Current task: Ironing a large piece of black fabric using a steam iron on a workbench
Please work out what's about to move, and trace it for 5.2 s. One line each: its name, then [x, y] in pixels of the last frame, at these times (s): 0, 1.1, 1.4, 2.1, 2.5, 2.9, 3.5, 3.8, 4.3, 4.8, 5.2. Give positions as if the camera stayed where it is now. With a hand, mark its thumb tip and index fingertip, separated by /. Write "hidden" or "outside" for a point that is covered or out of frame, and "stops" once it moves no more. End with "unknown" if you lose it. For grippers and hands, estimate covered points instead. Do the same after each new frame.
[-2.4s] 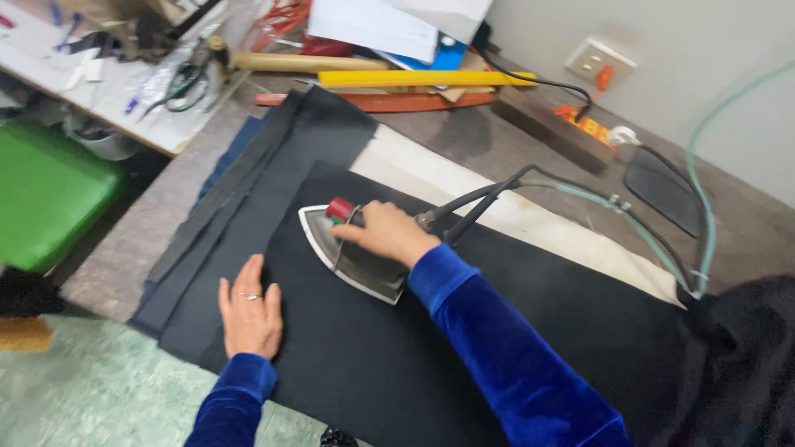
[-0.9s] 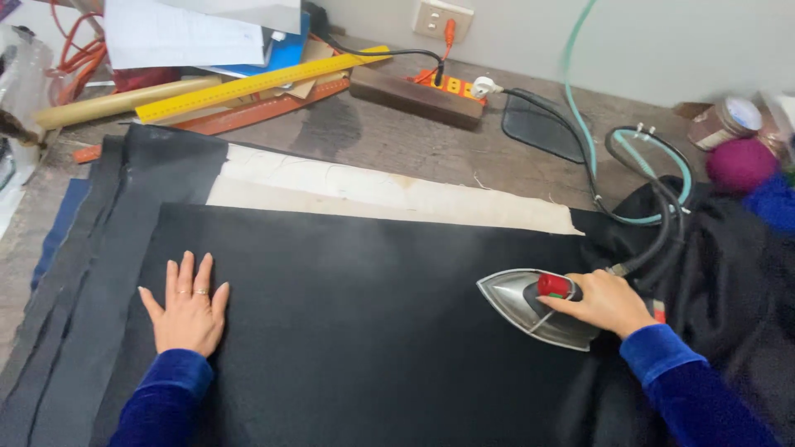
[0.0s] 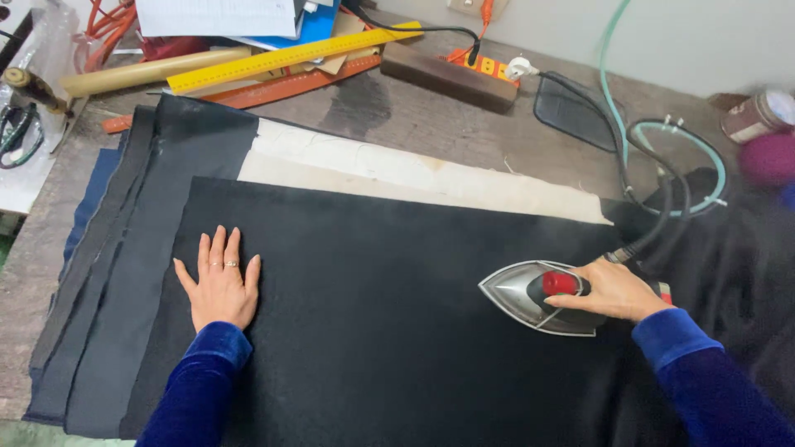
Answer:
steam iron with red button: [556, 297] [546, 288] [577, 178] [575, 140] [584, 142] stops
large black fabric: [460, 329] [460, 329] [460, 329] [460, 329] [460, 329] [491, 307] [506, 353] [500, 355] [503, 362] [511, 356] [511, 356]
left hand: [256, 258]/[236, 231] [251, 260]/[231, 231] [253, 259]/[232, 231] [255, 263]/[230, 231] [247, 237]/[256, 194] [228, 230]/[224, 211] [176, 369]/[185, 336] [169, 346]/[184, 317] [216, 211]/[191, 190] [273, 370]/[265, 334] outside
right hand: [547, 302]/[567, 303] [543, 284]/[557, 277] [582, 144]/[607, 179] [573, 113]/[598, 132] [594, 225]/[570, 202] [643, 265]/[645, 249] [648, 345]/[649, 329] [654, 328]/[651, 316] [691, 382]/[675, 378] outside outside

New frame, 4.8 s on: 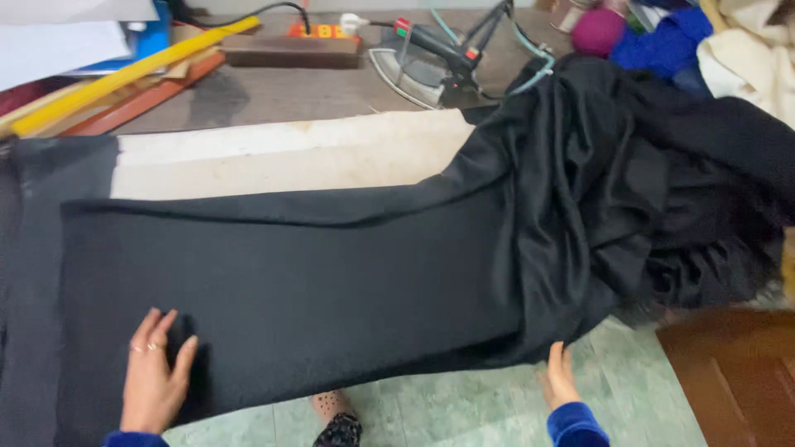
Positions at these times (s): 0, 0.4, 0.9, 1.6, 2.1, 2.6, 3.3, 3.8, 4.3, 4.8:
large black fabric: [435, 267] [435, 267] [430, 282] [417, 322] [377, 244] [373, 243] [378, 235] [401, 235] [401, 245] [392, 242]
left hand: [193, 342]/[174, 313] outside/[285, 430] outside outside [15, 278]/[18, 280] [77, 284]/[71, 274] [104, 254]/[90, 220] [110, 258]/[89, 243] [106, 259]/[77, 252] [69, 274]/[46, 269]
right hand: [562, 342]/[555, 339] [493, 362]/[484, 351] [498, 370]/[487, 361] [670, 323]/[621, 283] [454, 164]/[445, 187] [398, 210]/[400, 201] [390, 174]/[399, 164] [439, 245]/[431, 212] [440, 246]/[427, 198] [423, 214]/[403, 190]

